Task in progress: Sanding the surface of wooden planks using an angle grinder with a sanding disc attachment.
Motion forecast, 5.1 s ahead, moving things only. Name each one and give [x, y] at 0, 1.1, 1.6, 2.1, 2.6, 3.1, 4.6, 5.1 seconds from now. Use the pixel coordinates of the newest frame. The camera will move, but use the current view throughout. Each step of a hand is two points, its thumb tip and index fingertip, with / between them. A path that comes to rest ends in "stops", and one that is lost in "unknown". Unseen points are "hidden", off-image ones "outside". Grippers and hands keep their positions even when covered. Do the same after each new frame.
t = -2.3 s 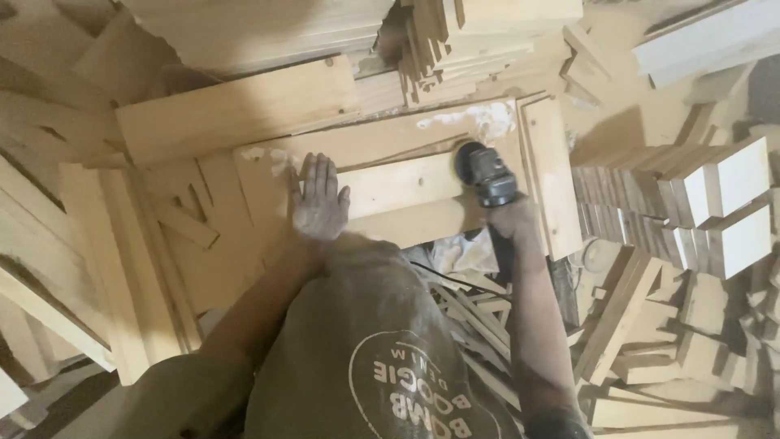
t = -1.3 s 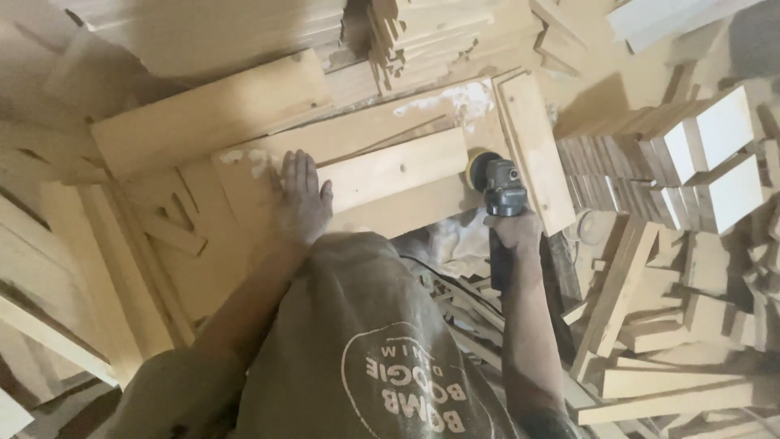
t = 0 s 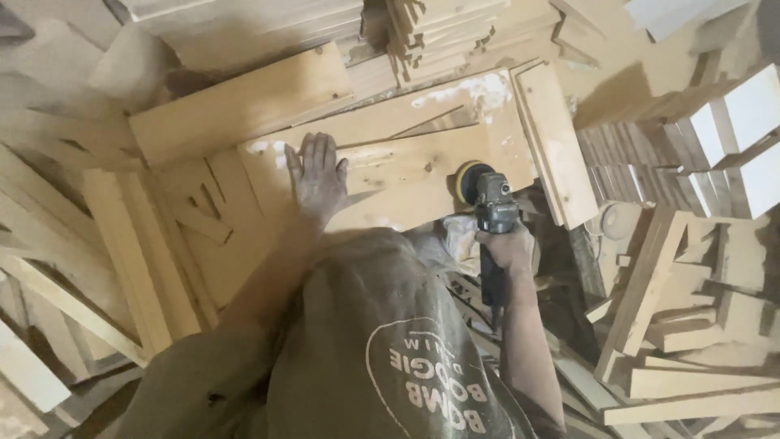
angle grinder with yellow sanding disc: [495, 213] [487, 167] [443, 211] [426, 213] [533, 210] [522, 260] [506, 160] [509, 145]
left hand: [347, 161]/[330, 140] [341, 161]/[334, 143] [341, 161]/[334, 143] [341, 163]/[333, 144] [342, 160]/[330, 138] [418, 176]/[420, 136] [352, 162]/[335, 142] [353, 161]/[335, 142]
right hand: [479, 235]/[499, 227] [484, 206]/[498, 190] [435, 243]/[450, 217] [417, 242]/[430, 214] [514, 221]/[530, 218] [507, 259]/[511, 257] [502, 183]/[512, 184] [446, 193]/[461, 172]

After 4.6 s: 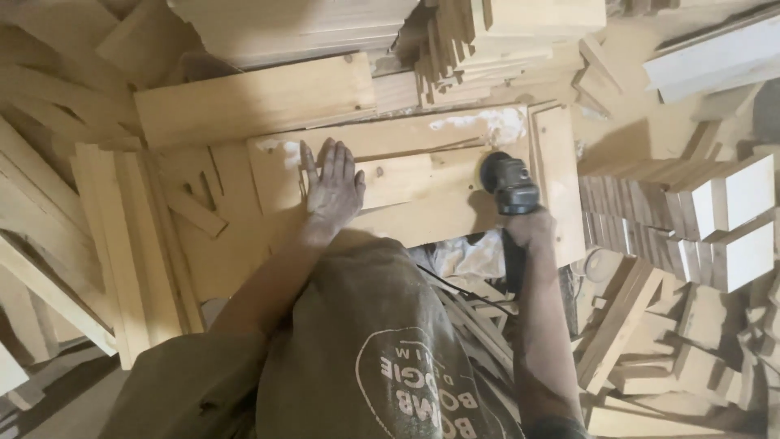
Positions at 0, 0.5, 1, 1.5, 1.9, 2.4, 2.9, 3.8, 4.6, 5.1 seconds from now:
angle grinder with yellow sanding disc: [514, 195] [520, 182] [493, 213] [467, 228] [533, 245] [532, 325] [528, 347] [425, 228] [479, 184] [442, 226]
short pine plank: [392, 179] [396, 178] [399, 178] [401, 176] [398, 176] [422, 183] [547, 159] [570, 177] stops
short pine plank: hidden hidden hidden hidden hidden [678, 255] [678, 255] [390, 199] [376, 185] [389, 181]
left hand: [364, 174]/[349, 151] [365, 174]/[349, 150] [362, 175]/[347, 152] [362, 174]/[347, 151] [365, 176]/[349, 148] [425, 213]/[455, 173] [536, 174]/[562, 173] [347, 183]/[332, 157] stops
right hand: [508, 217]/[516, 219] [452, 218]/[467, 198] [478, 239]/[498, 233] [456, 259]/[469, 241] [514, 243]/[528, 236] [527, 317]/[531, 309] [523, 343]/[530, 336] [423, 258]/[439, 236] [459, 209]/[480, 195] [442, 254]/[458, 238]

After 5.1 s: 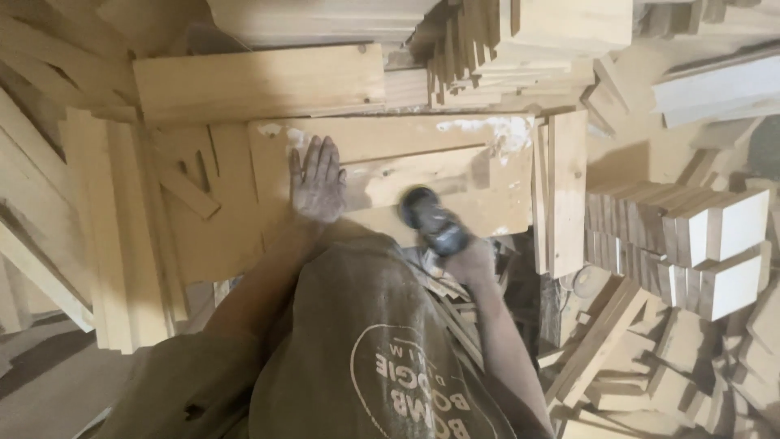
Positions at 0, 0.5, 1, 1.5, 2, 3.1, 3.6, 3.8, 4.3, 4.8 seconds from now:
angle grinder with yellow sanding disc: [439, 228] [512, 194] [431, 212] [502, 213] [527, 217] [491, 313] [425, 238] [483, 226] [473, 204] [440, 240]
short pine plank: [396, 178] [402, 179] [411, 177] [418, 182] [426, 191] [439, 219] [418, 212] [412, 204] [403, 191] [408, 190]
left hand: [344, 171]/[335, 144] [346, 170]/[334, 145] [345, 171]/[333, 146] [345, 171]/[333, 146] [349, 170]/[335, 145] [384, 195]/[384, 206] [351, 180]/[338, 152] stops
right hand: [435, 256]/[452, 242] [494, 225]/[500, 216] [431, 245]/[445, 230] [465, 245]/[477, 233] [484, 234]/[499, 230] [479, 310]/[490, 298] [413, 267]/[435, 249] [476, 257]/[487, 250] [469, 235]/[481, 228] [441, 273]/[457, 252]

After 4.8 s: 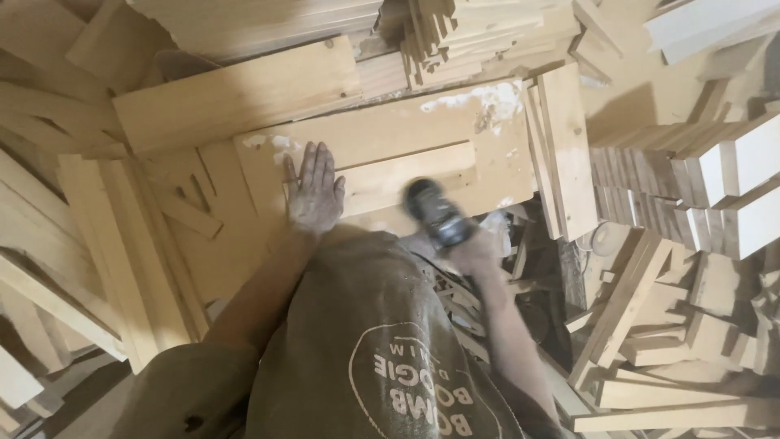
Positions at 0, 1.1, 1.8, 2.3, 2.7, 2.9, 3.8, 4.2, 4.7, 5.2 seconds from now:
angle grinder with yellow sanding disc: [442, 222] [496, 248] [486, 260] [454, 215] [501, 178] [446, 185] [465, 193] [427, 224] [516, 208] [509, 282]
left hand: [344, 180]/[330, 152] [381, 217]/[367, 173] [383, 177]/[378, 153] [347, 174]/[335, 151] [345, 175]/[336, 151] [343, 175]/[333, 151] [342, 174]/[333, 150] [343, 174]/[333, 151] [344, 172]/[333, 149] [422, 185]/[410, 136]
right hand: [448, 254]/[461, 231] [479, 247]/[484, 244] [457, 276]/[470, 270] [449, 247]/[464, 231] [463, 216]/[479, 202] [460, 224]/[469, 215] [450, 229]/[474, 206] [429, 250]/[449, 214] [497, 224]/[512, 222] [500, 281]/[504, 276]

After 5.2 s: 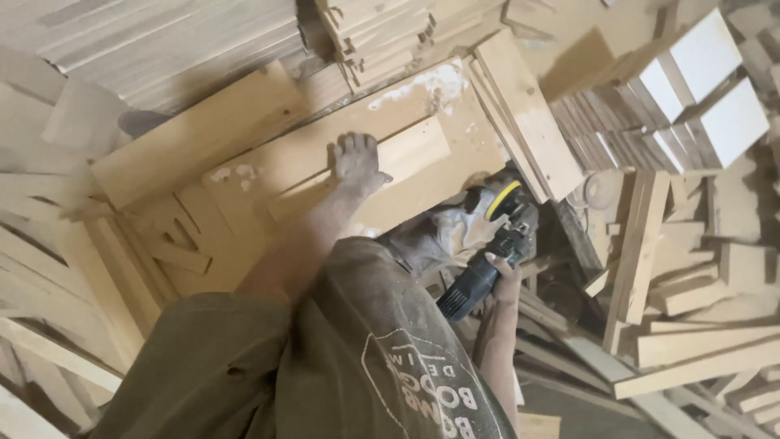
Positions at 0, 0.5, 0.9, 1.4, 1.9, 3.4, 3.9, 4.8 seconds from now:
angle grinder with yellow sanding disc: [497, 252] [501, 261] [474, 238] [452, 177] [410, 165] [498, 191] [521, 267] [508, 260]
short pine plank: [360, 172] [347, 128] [357, 176] [356, 176] [356, 177] [363, 174] [388, 173] [533, 119]
left hand: [390, 179]/[367, 137] [356, 145]/[348, 149] [337, 204]/[338, 209] [313, 184]/[293, 166] [314, 185]/[294, 165] [314, 181]/[292, 161] [385, 203]/[400, 154] [206, 164]/[181, 152]
right hand: [487, 253]/[492, 248] [491, 260]/[499, 249] [453, 241]/[465, 223] [434, 195]/[447, 187] [394, 200]/[415, 181] [482, 211]/[496, 206] [514, 262]/[520, 254] [507, 260]/[506, 245]

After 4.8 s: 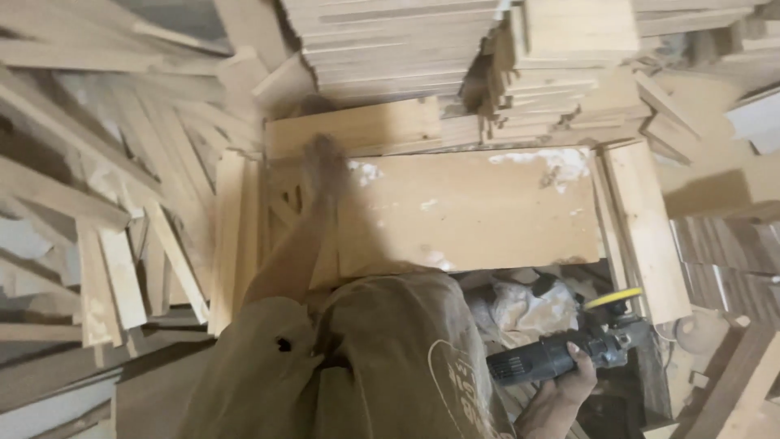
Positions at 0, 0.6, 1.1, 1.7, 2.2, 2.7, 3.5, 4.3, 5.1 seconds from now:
angle grinder with yellow sanding disc: [573, 348] [538, 343] [529, 340] [538, 353] [533, 314] [443, 254] [405, 260] [559, 254] [573, 279]
bunch of three longer pine planks: [353, 128] [360, 122] [364, 144] [469, 225] [468, 227] [476, 228] [469, 224] stops
left hand: [344, 153]/[331, 137] [327, 140]/[307, 105] [326, 171]/[324, 122] [438, 242]/[447, 215] [386, 249]/[385, 214] [397, 252]/[387, 218] [382, 230]/[383, 216] [391, 242]/[385, 215] [385, 250]/[385, 216]
right hand: [573, 346]/[575, 332] [532, 338]/[538, 329] [519, 337]/[529, 327] [515, 344]/[534, 341] [502, 326]/[522, 324] [437, 286]/[463, 267] [415, 294]/[437, 271] [524, 287]/[547, 279] [546, 309]/[574, 305]

